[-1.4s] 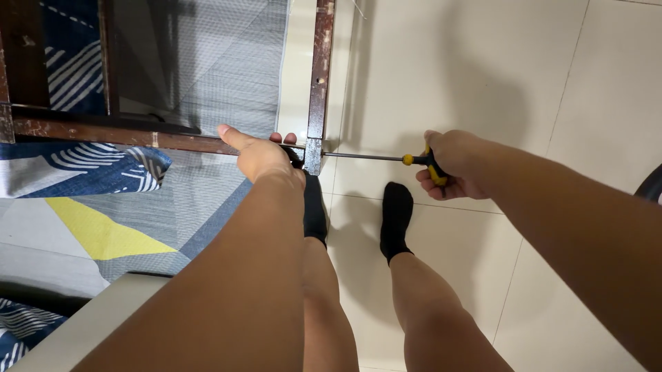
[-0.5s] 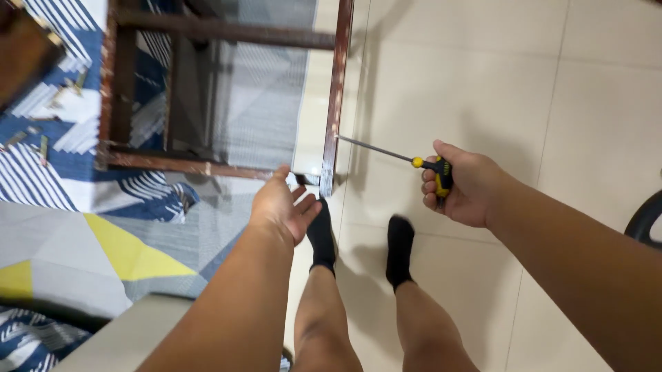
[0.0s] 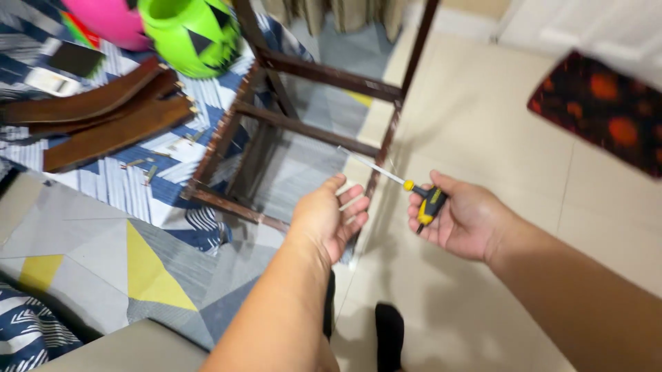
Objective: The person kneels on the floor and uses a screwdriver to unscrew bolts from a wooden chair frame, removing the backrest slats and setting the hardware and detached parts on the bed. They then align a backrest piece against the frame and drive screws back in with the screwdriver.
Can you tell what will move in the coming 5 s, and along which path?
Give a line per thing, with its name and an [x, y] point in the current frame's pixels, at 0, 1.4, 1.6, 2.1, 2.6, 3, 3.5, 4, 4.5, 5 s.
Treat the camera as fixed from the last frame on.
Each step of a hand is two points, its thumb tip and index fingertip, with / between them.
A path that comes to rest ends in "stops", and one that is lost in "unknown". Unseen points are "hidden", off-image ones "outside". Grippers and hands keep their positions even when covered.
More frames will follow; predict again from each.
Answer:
yellow and black T-handle screwdriver: [413, 188] [122, 172] [135, 177] [133, 171] stops
curved dark wooden top rail: [88, 103] [88, 103] [88, 103] [88, 103] [88, 103] [89, 102] [90, 104] [52, 115] [87, 95] [91, 97]
left hand: [340, 177]/[349, 181] [161, 191]/[171, 193] [174, 190]/[184, 193] [147, 174]/[155, 178] [112, 142]/[123, 146] [71, 127]/[92, 144] [120, 127]/[135, 140] [72, 143]/[102, 153] [85, 122]/[110, 130] [101, 121]/[119, 134]
right hand: [434, 172]/[424, 189] [179, 194]/[196, 183] [186, 194]/[201, 184] [184, 140]/[195, 141] [177, 117]/[191, 115] [196, 104]/[211, 118] [174, 128]/[150, 93] [134, 158]/[124, 120] [159, 107]/[165, 72] [241, 163]/[254, 158]

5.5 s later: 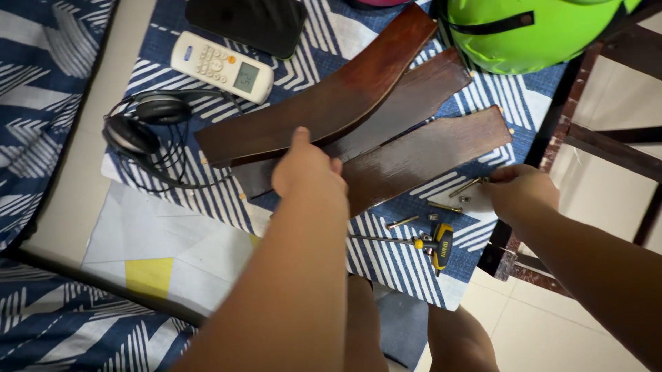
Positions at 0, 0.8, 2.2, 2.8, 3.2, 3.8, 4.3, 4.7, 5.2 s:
curved dark wooden top rail: [321, 109] [320, 103] [320, 103] [312, 102] [308, 89] [314, 72] [254, 64] stops
dark wooden backrest slat: [367, 126] [367, 126] [367, 126] [367, 126] [347, 121] [350, 118] [368, 126] [393, 171] [411, 188]
brown wooden backrest slat with dowels: [398, 165] [390, 167] [392, 182] [386, 178] [357, 190] stops
left hand: [299, 131]/[313, 145] [336, 148]/[348, 164] [340, 196]/[346, 205] [286, 122]/[289, 135] [278, 113]/[283, 120] [286, 96]/[290, 97] [316, 101]/[306, 106] [352, 117]/[344, 139] [324, 154]/[354, 137]
right hand: [483, 188]/[495, 182] [458, 174]/[459, 175] [476, 132]/[465, 134] [475, 139]/[472, 140] [438, 86]/[447, 96] [425, 77]/[430, 94] [445, 71]/[446, 87] [453, 64]/[452, 91] [458, 187]/[430, 157]

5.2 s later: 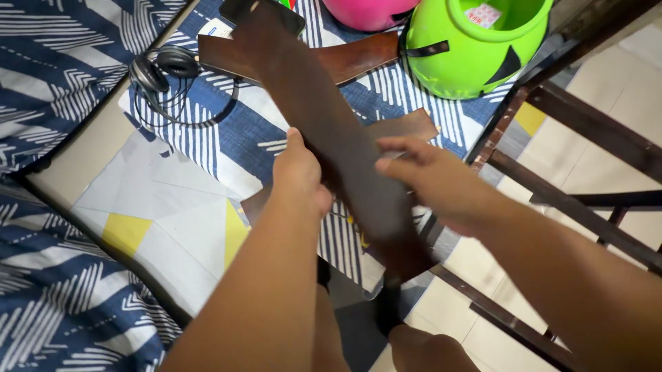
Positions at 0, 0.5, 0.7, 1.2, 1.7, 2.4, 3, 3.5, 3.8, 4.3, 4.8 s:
dark wooden backrest slat: [336, 145] [495, 180] [594, 291] outside outside outside outside outside outside outside outside
left hand: [295, 130]/[325, 129] [412, 138]/[417, 135] [475, 194]/[473, 178] outside outside outside outside/[646, 106] outside/[648, 86] outside/[661, 76] outside/[648, 75] outside/[656, 63]
right hand: [382, 165]/[373, 147] [541, 135]/[509, 117] [602, 228]/[577, 183] outside outside outside outside outside outside outside outside

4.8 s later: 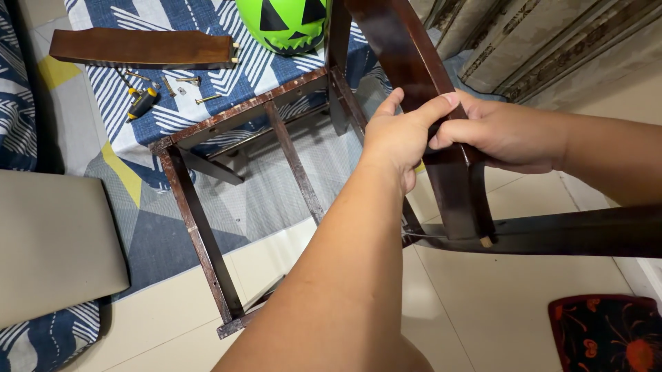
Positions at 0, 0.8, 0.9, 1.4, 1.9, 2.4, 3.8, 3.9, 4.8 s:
dark wooden backrest slat: [426, 93] [436, 116] [438, 116] [435, 117] [436, 112] [441, 110] [445, 110] [442, 106] [430, 97]
left hand: [450, 93]/[401, 93] [483, 178]/[440, 170] [481, 178]/[442, 171] [482, 170]/[433, 166] [481, 164]/[438, 171] [489, 160]/[437, 165] [495, 159]/[435, 164] [498, 160]/[438, 163] [484, 167]/[435, 151]
right hand: [438, 140]/[420, 114] [504, 184]/[474, 208] [509, 205]/[477, 228] [509, 222]/[458, 229] [511, 230]/[503, 232] [510, 226]/[474, 226] [520, 219]/[490, 228] [519, 216]/[484, 223] [472, 241]/[452, 242]

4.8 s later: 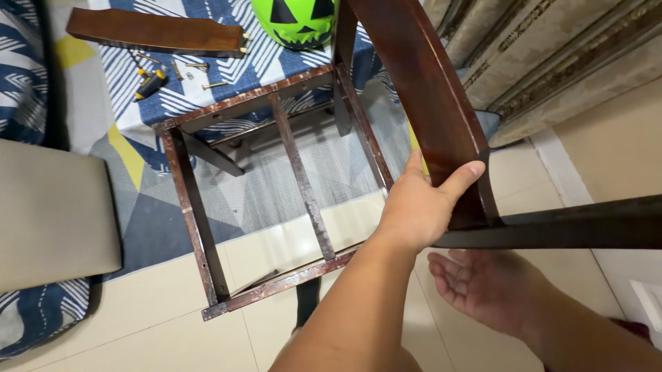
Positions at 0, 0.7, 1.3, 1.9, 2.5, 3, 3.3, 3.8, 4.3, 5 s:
dark wooden backrest slat: [429, 93] [416, 75] stops
brown wooden backrest slat with dowels: [157, 32] [157, 32] [157, 32] [163, 30] [148, 12] [373, 84] [462, 76] [489, 17] outside outside
left hand: [479, 168]/[433, 153] [230, 116]/[235, 106] [151, 83]/[166, 80] [159, 53]/[176, 59] outside/[224, 16] [433, 48]/[385, 38] [512, 32]/[406, 29] [527, 15]/[430, 10] [528, 3]/[430, 12] [609, 35]/[577, 139]
right hand: [464, 245]/[444, 246] [289, 133]/[278, 138] [272, 68]/[275, 73] [262, 40]/[265, 42] [276, 104]/[295, 76] [425, 191]/[443, 124] [472, 174]/[493, 98] [484, 133]/[518, 64] [498, 139]/[526, 61] outside

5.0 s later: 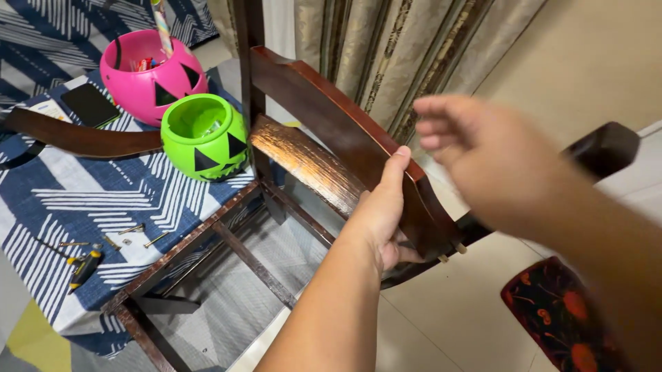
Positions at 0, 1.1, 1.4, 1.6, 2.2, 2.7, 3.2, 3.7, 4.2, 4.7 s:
brown wooden backrest slat with dowels: [352, 139] [352, 131] [352, 129] [352, 129] [351, 128] [352, 123] [352, 122] [353, 122] [381, 132] [381, 132]
left hand: [403, 143]/[424, 181] [403, 134]/[398, 180] [403, 130]/[391, 182] [403, 132]/[387, 183] [402, 127]/[389, 180] [406, 126]/[382, 179] [410, 125]/[384, 174] [419, 131]/[396, 177] [332, 201]/[333, 213] [163, 228]/[173, 218]
right hand: [433, 153]/[419, 109] [465, 238]/[465, 214] [468, 238]/[470, 214] [469, 238]/[471, 217] [471, 234]/[476, 210] [465, 242]/[475, 213] [459, 249]/[473, 214] [453, 240]/[470, 207] [421, 308]/[449, 260] [283, 304]/[285, 295]

